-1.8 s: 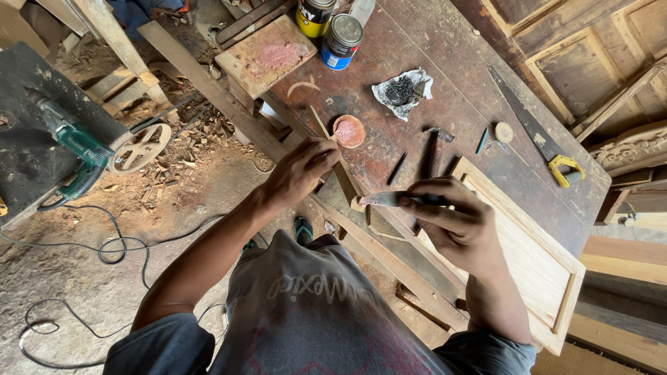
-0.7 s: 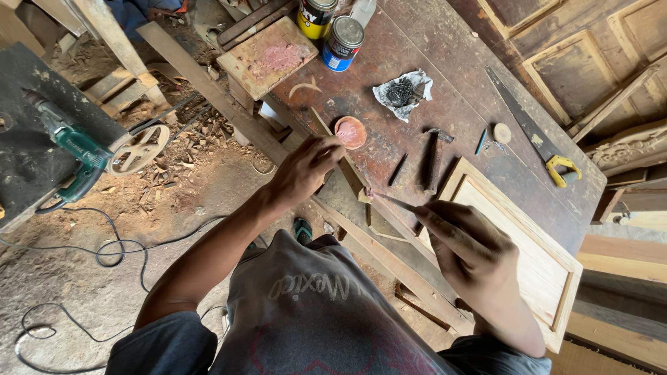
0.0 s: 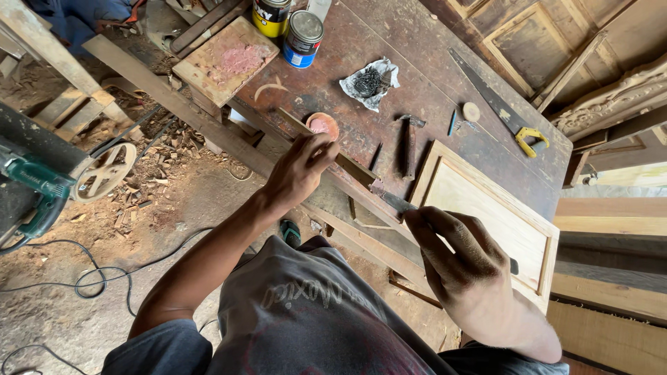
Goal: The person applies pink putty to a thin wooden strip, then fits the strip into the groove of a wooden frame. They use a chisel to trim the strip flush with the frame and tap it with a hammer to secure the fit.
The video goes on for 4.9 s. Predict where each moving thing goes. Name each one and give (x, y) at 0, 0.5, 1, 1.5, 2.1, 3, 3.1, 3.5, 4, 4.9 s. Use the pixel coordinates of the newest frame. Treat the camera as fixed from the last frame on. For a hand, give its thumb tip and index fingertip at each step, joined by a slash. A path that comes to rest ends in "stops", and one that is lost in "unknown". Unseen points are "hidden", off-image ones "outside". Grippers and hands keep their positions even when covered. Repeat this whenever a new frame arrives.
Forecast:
thin wooden strip: (329, 150) (320, 157) (158, 208) (149, 313) (115, 222) (550, 285) (565, 309) (592, 372) outside (561, 356)
flat metal knife blade: (438, 225) (395, 228) (340, 171) (317, 155) (335, 149) (335, 149) (335, 149) (335, 149) hidden hidden
left hand: (317, 156)/(335, 147) (311, 155)/(324, 146) (174, 202)/(160, 186) (152, 306)/(122, 319) (89, 245)/(55, 232) (385, 299)/(387, 302) (416, 325)/(417, 325) outside (549, 363)/(563, 356) (529, 345)/(537, 337)
right hand: (422, 245)/(408, 215) (409, 238)/(401, 225) (351, 171)/(350, 167) (331, 151)/(330, 146) (345, 181)/(343, 177) (539, 290)/(557, 288) (559, 310)/(584, 306) (576, 373)/(595, 359) outside/(588, 371) (558, 356)/(563, 343)

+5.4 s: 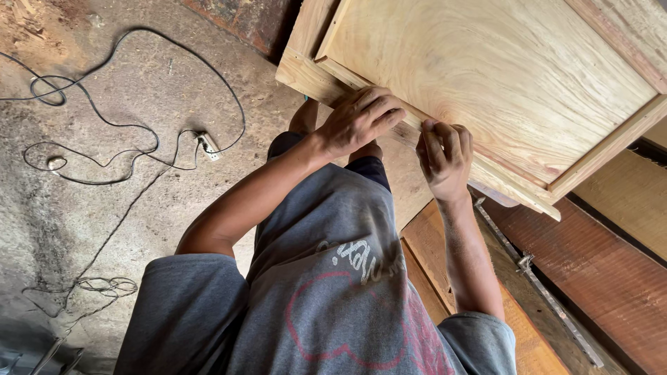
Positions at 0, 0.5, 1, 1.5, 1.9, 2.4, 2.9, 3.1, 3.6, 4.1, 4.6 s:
thin wooden strip: (427, 132) (418, 112) (434, 115) (431, 117) (435, 121) (444, 114) (451, 119) (451, 117) (441, 113) (432, 115) (432, 126)
left hand: (388, 118)/(402, 110) (378, 102)/(390, 94) (385, 97)/(397, 92) (385, 97)/(399, 93) (415, 118)/(425, 109) (470, 132)/(483, 130) (465, 130)/(478, 129) (465, 129)/(477, 129) (467, 131)/(471, 131) (471, 136)/(473, 133) (383, 127)/(393, 104)
right hand: (420, 132)/(425, 120) (406, 130)/(415, 117) (413, 130)/(427, 101) (411, 130)/(424, 99) (510, 174)/(532, 176) (536, 171)/(551, 169) (542, 171)/(555, 173) (544, 173)/(555, 175) (533, 170)/(554, 180) (532, 171)/(543, 180) (470, 164)/(485, 157)

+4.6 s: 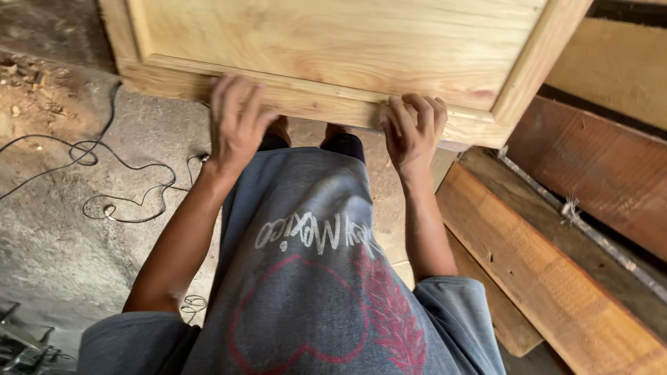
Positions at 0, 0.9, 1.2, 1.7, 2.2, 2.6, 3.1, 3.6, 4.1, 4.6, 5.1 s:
thin wooden strip: (318, 89) (300, 88) (290, 99) (286, 90) (273, 90) (256, 112) (241, 122) (251, 115) (275, 115) (236, 137) (184, 140)
left hand: (273, 110)/(260, 83) (276, 111)/(269, 77) (250, 121)/(215, 70) (193, 101)/(157, 52) (186, 110)/(138, 59) (193, 127)/(151, 95) (196, 122)/(179, 94) (209, 120)/(184, 96) (135, 142)/(99, 123) (159, 129)/(172, 125) (123, 126)/(143, 116)
right hand: (385, 115)/(391, 101) (335, 125)/(355, 89) (325, 132)/(342, 92) (325, 122)/(329, 86) (319, 126)/(321, 87) (246, 147)/(237, 101) (221, 147)/(199, 106) (230, 145)/(205, 101) (259, 155)/(282, 111) (193, 138)/(171, 114) (142, 132)/(124, 118)

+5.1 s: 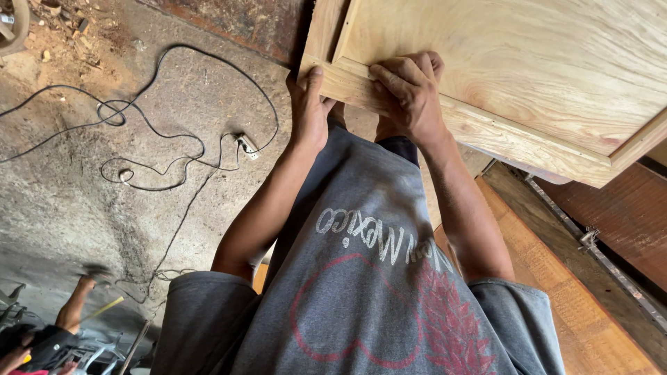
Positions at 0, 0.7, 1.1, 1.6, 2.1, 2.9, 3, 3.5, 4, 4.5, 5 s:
thin wooden strip: (469, 109) (466, 96) (467, 94) (470, 92) (472, 93) (470, 84) (472, 81) (443, 104) stops
left hand: (315, 69)/(309, 63) (324, 64)/(310, 66) (331, 63)/(305, 66) (371, 49)/(315, 70) (376, 57)/(308, 66) (363, 58)/(320, 56) (364, 56)/(318, 55) (321, 61)/(258, 53) outside outside outside
right hand: (374, 84)/(371, 67) (376, 72)/(372, 59) (379, 70)/(376, 55) (382, 70)/(378, 53) (388, 66)/(386, 53) (388, 55)/(387, 42) (390, 53)/(389, 39) (365, 66)/(372, 36) outside outside outside

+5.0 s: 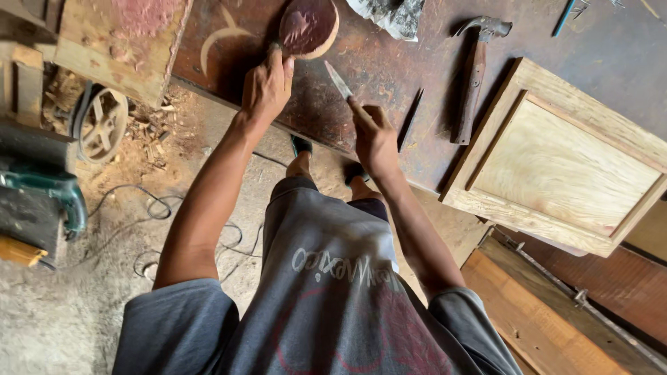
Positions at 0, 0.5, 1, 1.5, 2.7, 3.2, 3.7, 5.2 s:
thin wooden strip: (537, 213) (537, 213) (537, 213) (552, 200) (540, 201) (541, 202) (538, 201) (535, 199)
flat metal knife blade: (352, 102) (454, 160) (547, 242) (538, 228) (515, 213) (511, 211) (511, 208) (517, 200)
small orange scoop of pink putty: (308, 26) (300, 44) hidden hidden hidden hidden hidden hidden
left hand: (289, 64)/(281, 60) (285, 82)/(279, 74) (500, 164)/(499, 163) (495, 172)/(493, 169) (506, 181)/(503, 174) (507, 183)/(507, 174) (504, 182)/(505, 173) (500, 181)/(499, 173)
right hand: (360, 119)/(352, 95) (450, 183)/(455, 166) (540, 241)/(538, 236) (525, 213)/(527, 213) (497, 200)/(500, 199) (491, 193)/(493, 193) (489, 190)/(492, 187) (496, 189)/(493, 186)

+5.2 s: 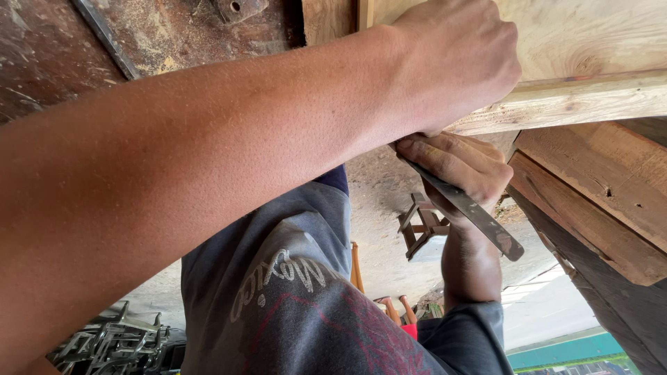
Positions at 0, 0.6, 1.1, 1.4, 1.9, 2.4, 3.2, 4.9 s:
thin wooden strip: (542, 90) (535, 94) (531, 95) (530, 92) (524, 94) (519, 92) (536, 78) hidden
flat metal knife blade: (452, 195) (441, 193) (432, 194) (445, 201) (438, 194) (440, 193) (488, 214) (470, 126)
left hand: (444, 87)/(438, 68) (448, 85)/(441, 68) (444, 96)/(435, 69) (443, 88)/(438, 67) (443, 89)/(436, 72) (441, 84)/(430, 67) (419, 72)/(415, 64) unknown
right hand: (402, 171)/(405, 147) (391, 172)/(392, 144) (379, 149)/(384, 138) (395, 162)/(396, 148) (385, 173)/(391, 144) (399, 150)/(393, 141) (427, 173)/(432, 170) (407, 93)/(420, 83)

